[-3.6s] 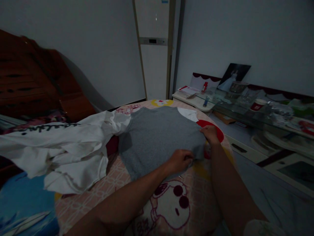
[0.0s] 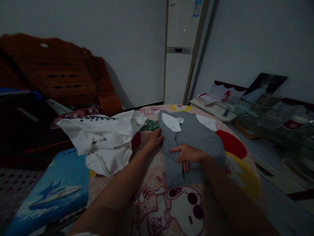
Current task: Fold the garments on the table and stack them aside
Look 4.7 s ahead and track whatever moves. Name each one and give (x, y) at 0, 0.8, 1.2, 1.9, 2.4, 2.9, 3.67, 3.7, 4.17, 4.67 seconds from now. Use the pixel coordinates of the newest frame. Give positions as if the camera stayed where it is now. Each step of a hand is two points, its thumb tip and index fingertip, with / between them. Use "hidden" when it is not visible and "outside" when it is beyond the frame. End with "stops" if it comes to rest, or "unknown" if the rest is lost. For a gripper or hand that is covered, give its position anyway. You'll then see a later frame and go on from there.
gray shirt with white sleeves: (191, 143) (192, 144) (191, 145) (187, 145) (187, 146) (189, 145) (190, 147) (190, 147) (190, 148) (187, 148)
left hand: (162, 137)/(162, 130) (166, 139)/(170, 135) (173, 143)/(175, 136) (174, 144)/(175, 136) (177, 148)/(180, 140) (175, 145)/(175, 135) unknown
right hand: (175, 165)/(168, 153) (176, 146)/(173, 142) (182, 128)/(180, 126) (179, 115)/(178, 118) (181, 122)/(179, 123) (172, 142)/(172, 144) (203, 136)/(201, 137) (209, 136)/(207, 137) (219, 141)/(219, 143) (196, 142)/(192, 137)

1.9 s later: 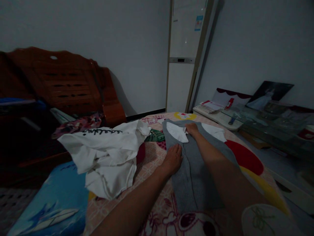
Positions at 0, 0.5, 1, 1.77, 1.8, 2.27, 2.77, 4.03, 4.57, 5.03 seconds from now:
left hand: (181, 157)/(182, 147) (186, 161)/(188, 151) (182, 158)/(183, 146) unknown
right hand: (185, 124)/(184, 127) (187, 132)/(185, 132) (180, 155)/(180, 157) (214, 148)/(212, 149) (220, 148)/(218, 149) (231, 153)/(230, 155) (206, 155)/(201, 149) unknown

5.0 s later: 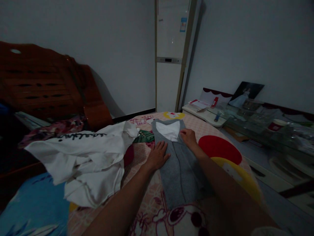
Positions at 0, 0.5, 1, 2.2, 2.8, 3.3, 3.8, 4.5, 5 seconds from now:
right hand: (180, 133)/(178, 134) (184, 148)/(181, 148) (181, 148)/(182, 152) unknown

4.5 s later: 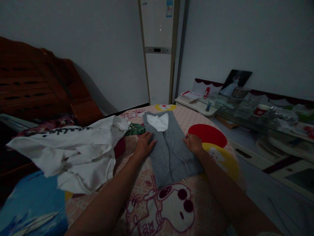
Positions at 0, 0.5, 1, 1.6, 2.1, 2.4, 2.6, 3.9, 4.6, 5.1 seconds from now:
gray shirt with white sleeves: (169, 147) (171, 147) (170, 146) (170, 145) (165, 141) (165, 140) (165, 142) (166, 129) (162, 128) (162, 143)
left hand: (155, 141)/(153, 134) (165, 151)/(165, 142) (185, 181)/(184, 168) (183, 174)/(185, 173) (175, 157)/(179, 155) (172, 150)/(174, 149) (172, 166)/(164, 166) (152, 123)/(153, 114) (161, 146)/(164, 139) (151, 163)/(162, 167)
right hand: (183, 138)/(185, 139) (183, 139)/(184, 138) (185, 138)/(184, 139) (185, 139)/(184, 139) (187, 149)/(177, 146) (184, 150)/(181, 150) (183, 151)/(182, 151) (176, 119)/(174, 117) (176, 143)/(170, 138) (182, 158)/(177, 160)

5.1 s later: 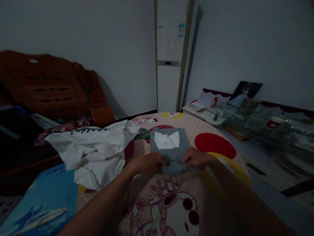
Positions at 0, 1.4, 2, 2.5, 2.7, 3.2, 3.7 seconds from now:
gray shirt with white sleeves: (170, 149) (174, 160) (175, 161) (175, 161) (176, 161) (176, 161) (173, 161)
left hand: (158, 168)/(168, 173) (167, 153)/(166, 152) (162, 143)/(162, 144) (156, 143)/(157, 142) (156, 143)/(157, 142) (156, 143)/(157, 141) (156, 141)/(156, 140)
right hand: (188, 166)/(184, 168) (180, 152)/(182, 151) (181, 144)/(181, 147) (180, 145)/(181, 147) (180, 145)/(181, 147) (182, 143)/(182, 145) (166, 158)/(165, 153)

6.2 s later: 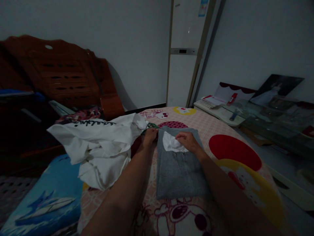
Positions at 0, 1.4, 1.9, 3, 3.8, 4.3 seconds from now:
left hand: (160, 129)/(160, 134) (160, 126)/(158, 129) (172, 138)/(171, 137) (162, 145)/(165, 141) (172, 143)/(174, 140) (173, 136)/(177, 140)
right hand: (178, 139)/(175, 140) (178, 141)/(175, 138) (179, 139)/(175, 131) (180, 142)/(176, 137) (184, 136)/(183, 135) (183, 135)/(182, 133)

